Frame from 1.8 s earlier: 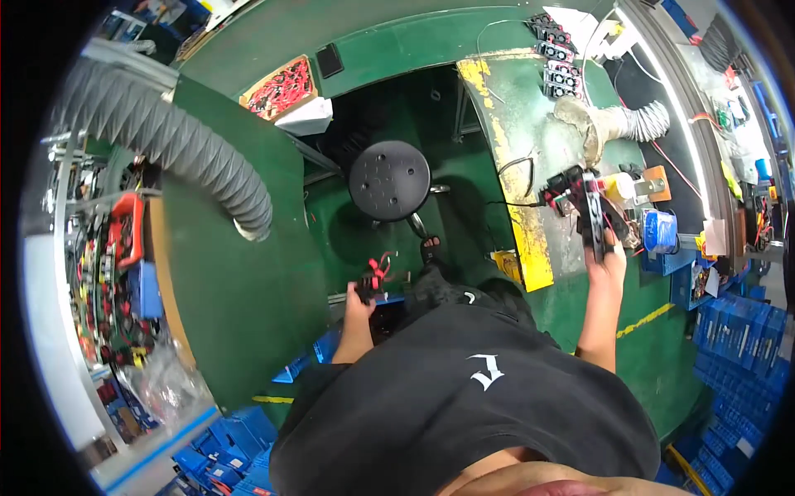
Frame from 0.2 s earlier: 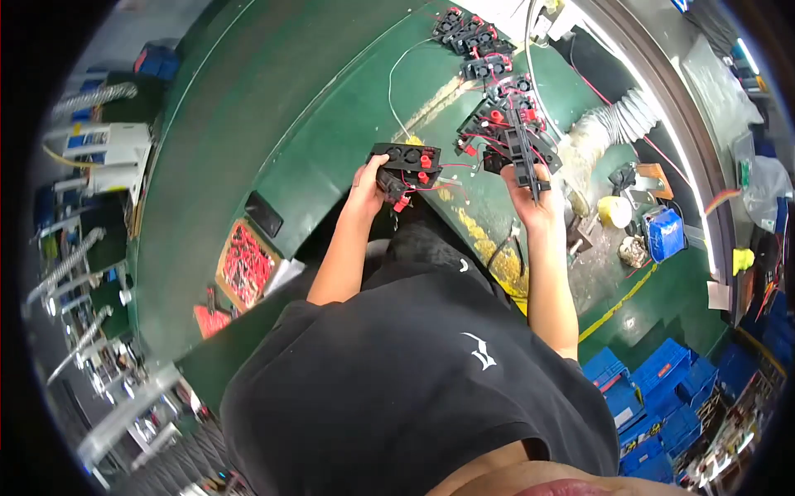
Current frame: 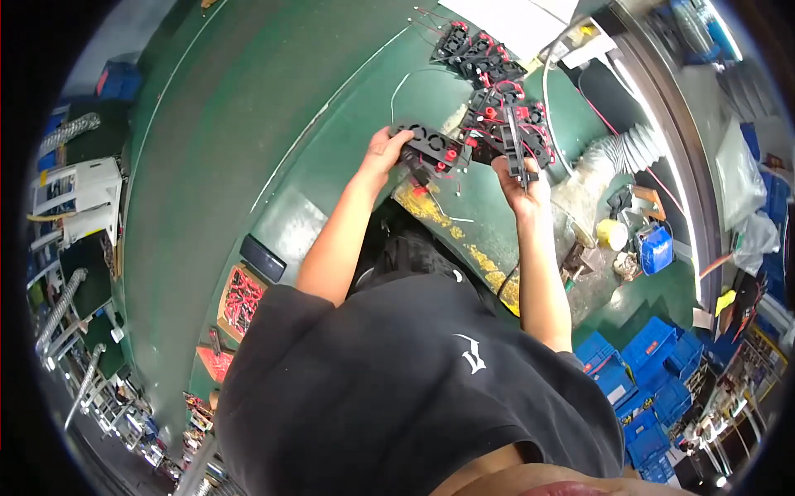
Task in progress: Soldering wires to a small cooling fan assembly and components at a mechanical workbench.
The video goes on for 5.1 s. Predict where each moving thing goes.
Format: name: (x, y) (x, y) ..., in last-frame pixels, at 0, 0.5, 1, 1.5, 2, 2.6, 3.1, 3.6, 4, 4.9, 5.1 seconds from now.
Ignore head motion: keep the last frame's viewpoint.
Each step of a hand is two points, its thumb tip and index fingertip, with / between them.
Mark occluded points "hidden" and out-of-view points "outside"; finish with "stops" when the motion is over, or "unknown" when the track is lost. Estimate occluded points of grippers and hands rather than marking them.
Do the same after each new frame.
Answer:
black dual-fan assembly: hidden hidden (510, 122) (521, 123) (535, 217) (551, 250) (565, 285) (563, 304) (556, 326) (558, 280) (562, 279)
small bunch of black fan assemblies: (430, 151) (447, 128) (450, 140) (437, 129) (450, 142) stops
left hand: (410, 133)/(408, 131) (454, 108)/(441, 92) (444, 126)/(429, 92) (454, 166)/(445, 129) (511, 243)/(524, 196) (528, 272)/(543, 230) (532, 289)/(563, 291) (529, 296)/(557, 306) (533, 315)/(546, 319) (533, 296)/(562, 258) (531, 279)/(547, 277)
right hand: (523, 160)/(518, 156) (525, 137)/(524, 120) (520, 135)/(519, 135) (544, 117)/(541, 129) (577, 190)/(556, 206) (576, 279)/(612, 263) (579, 294)/(585, 289) (594, 298)/(600, 290) (579, 309)/(581, 298) (559, 268)/(538, 249) (552, 268)/(537, 249)

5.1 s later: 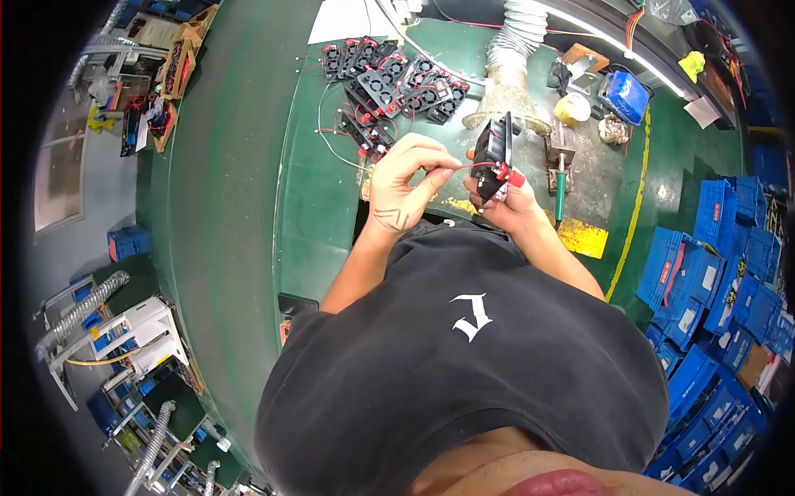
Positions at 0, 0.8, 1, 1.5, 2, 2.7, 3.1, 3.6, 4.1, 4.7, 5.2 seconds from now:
black dual-fan assembly: (496, 159) (468, 134) (461, 137) (448, 154) (455, 153) (536, 226) (556, 267) (596, 311) (574, 246) (554, 237) (572, 263)
left hand: (450, 172)/(455, 158) (454, 157)/(450, 155) (445, 157)/(448, 160) (428, 152)/(453, 151) (456, 164)/(463, 157) (525, 230)/(531, 232) (538, 264)/(536, 254) (584, 309)/(596, 314) (570, 238)/(578, 226) (528, 228)/(555, 213) (546, 245)/(546, 240)
right hand: (491, 160)/(467, 153) (482, 139)/(475, 147) (468, 148)/(467, 151) (474, 161)/(466, 143) (491, 186)/(482, 169) (536, 244)/(539, 243) (570, 296)/(571, 299) (602, 322)/(604, 319) (572, 263)/(570, 258) (557, 249)/(557, 252) (567, 268)/(562, 276)

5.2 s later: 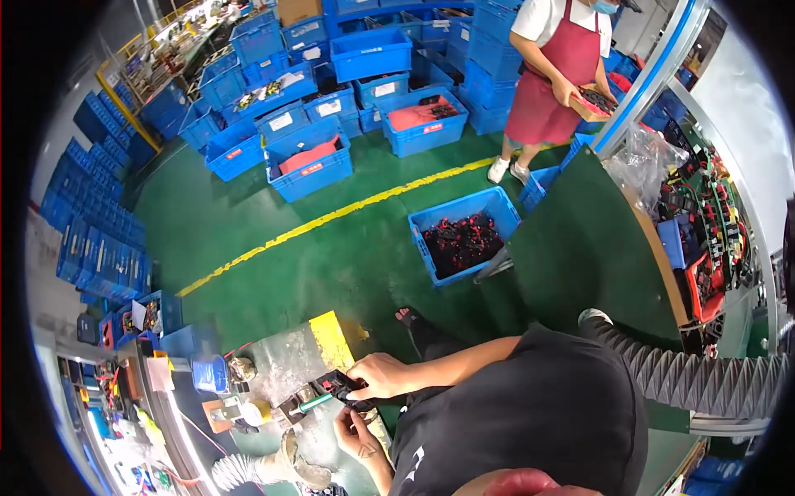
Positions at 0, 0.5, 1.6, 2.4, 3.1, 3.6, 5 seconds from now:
black dual-fan assembly: (347, 391) (351, 327) (365, 236) (348, 266) (333, 363) (355, 433) (356, 449)
left hand: (355, 411)/(352, 410) (340, 355)/(338, 357) (334, 233)/(340, 236) (342, 269)/(339, 266) (324, 362)/(321, 361) (346, 431)/(341, 427) (363, 436)/(346, 437)
right hand: (353, 396)/(365, 383) (354, 334)/(364, 326) (359, 238)/(362, 241) (362, 262)/(359, 268) (355, 348)/(361, 350) (376, 415)/(389, 412) (371, 443)/(380, 446)

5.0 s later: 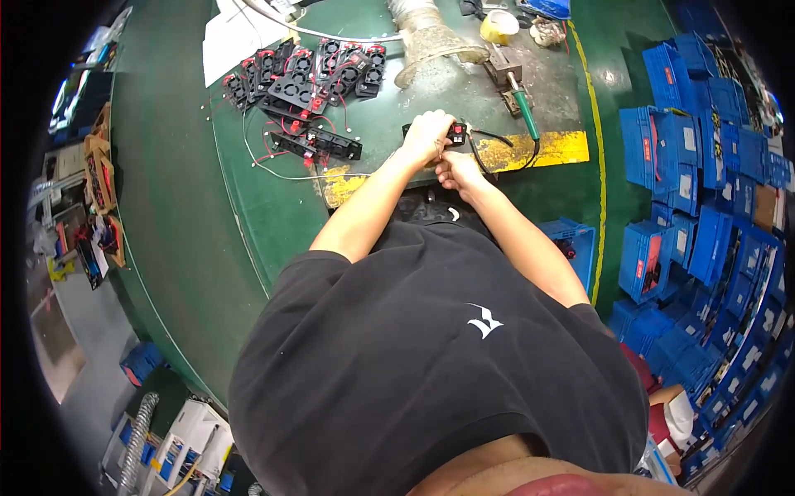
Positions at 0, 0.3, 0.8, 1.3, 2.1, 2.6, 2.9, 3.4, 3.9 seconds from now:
black-handled cutting pliers: (481, 141) (481, 141) (481, 141) (479, 144) (471, 148) (455, 152) (451, 152) stops
silver solder wire: (257, 165) (257, 165) (257, 165) (257, 165) (257, 165) (257, 165) (257, 165) (285, 176) (283, 178)
left hand: (447, 141)/(451, 122) (449, 134)/(453, 115) (441, 143)/(445, 111) (434, 138)/(442, 110) (429, 135)/(438, 110) (438, 133)/(440, 106) (437, 139)/(443, 108) (376, 180)/(376, 165) (363, 183)/(363, 169)
right hand: (441, 151)/(434, 160) (440, 142)/(431, 148) (468, 168)/(464, 168) (472, 172)/(479, 171) (452, 178)/(464, 175) (442, 182)/(451, 177) (438, 181)/(448, 181) (470, 193)/(476, 197) (508, 216)/(508, 220)

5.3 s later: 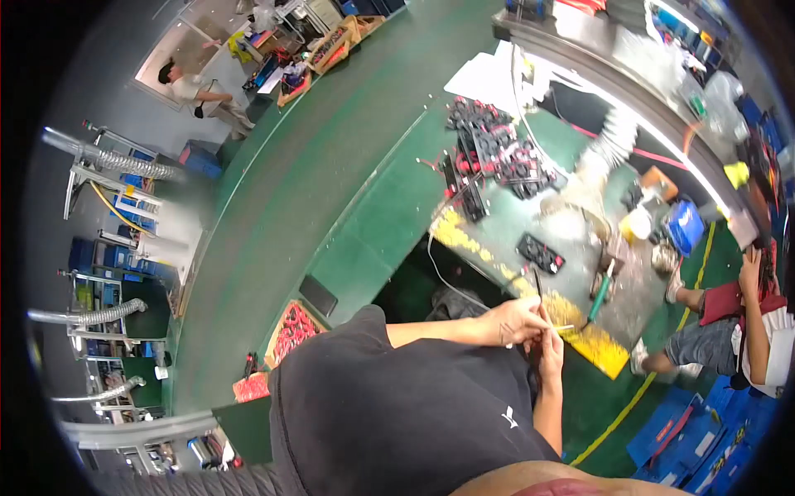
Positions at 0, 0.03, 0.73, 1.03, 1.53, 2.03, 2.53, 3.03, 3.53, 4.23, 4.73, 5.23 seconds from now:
silver solder wire: (445, 281) (443, 278) (443, 251) (463, 260) (455, 278) (418, 257) (482, 263) (513, 301) (535, 262) (529, 258) (509, 248) (477, 262)
left hand: (540, 331)/(552, 328) (539, 327)/(551, 324) (532, 286)/(533, 291) (548, 309)/(544, 314) (544, 325)/(539, 328) (475, 288)/(463, 287) (460, 251)/(450, 247) (495, 233)/(491, 226) (540, 74)/(535, 63) (529, 142)/(516, 137) (483, 204)/(474, 206) (443, 213)/(434, 215)
right hand: (547, 328)/(541, 308) (546, 324)/(541, 303) (535, 277)/(531, 267) (577, 305)/(563, 286) (572, 312)/(564, 290) (546, 271)/(542, 268) (616, 272)/(614, 279) (609, 412)/(601, 413) (549, 433)/(543, 425) (535, 457)/(522, 453) (551, 474)/(539, 467) (572, 484)/(562, 477)

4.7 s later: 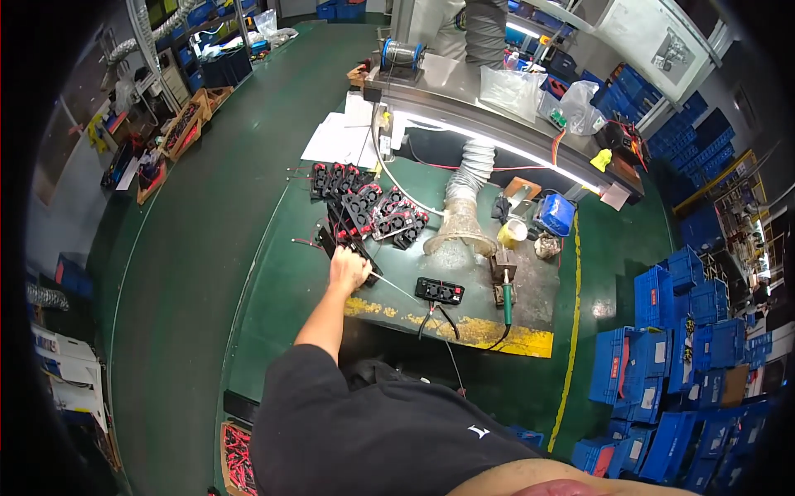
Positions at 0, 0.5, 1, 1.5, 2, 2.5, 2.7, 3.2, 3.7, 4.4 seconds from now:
silver solder wire: (410, 295) (387, 320) (381, 327) (414, 331) (438, 375) (436, 383) (426, 385) (380, 377) (331, 361) (321, 357)
left hand: (368, 263)/(359, 267) (333, 284)/(325, 289) (323, 270)/(309, 277) (336, 302)/(331, 297) (410, 365)/(395, 365) (395, 372)/(376, 372) (384, 377)/(365, 377) (344, 366)/(329, 363) (317, 354)/(316, 347) (311, 357)/(314, 350)
right hand: (547, 452)/(533, 454) (572, 448)/(558, 449) (577, 433)/(566, 432) (562, 396)/(559, 400) (562, 367)/(553, 378) (553, 384)/(543, 387) (545, 384)/(535, 384) (504, 383)/(493, 387) (438, 408)/(431, 412) (384, 401)/(394, 397)

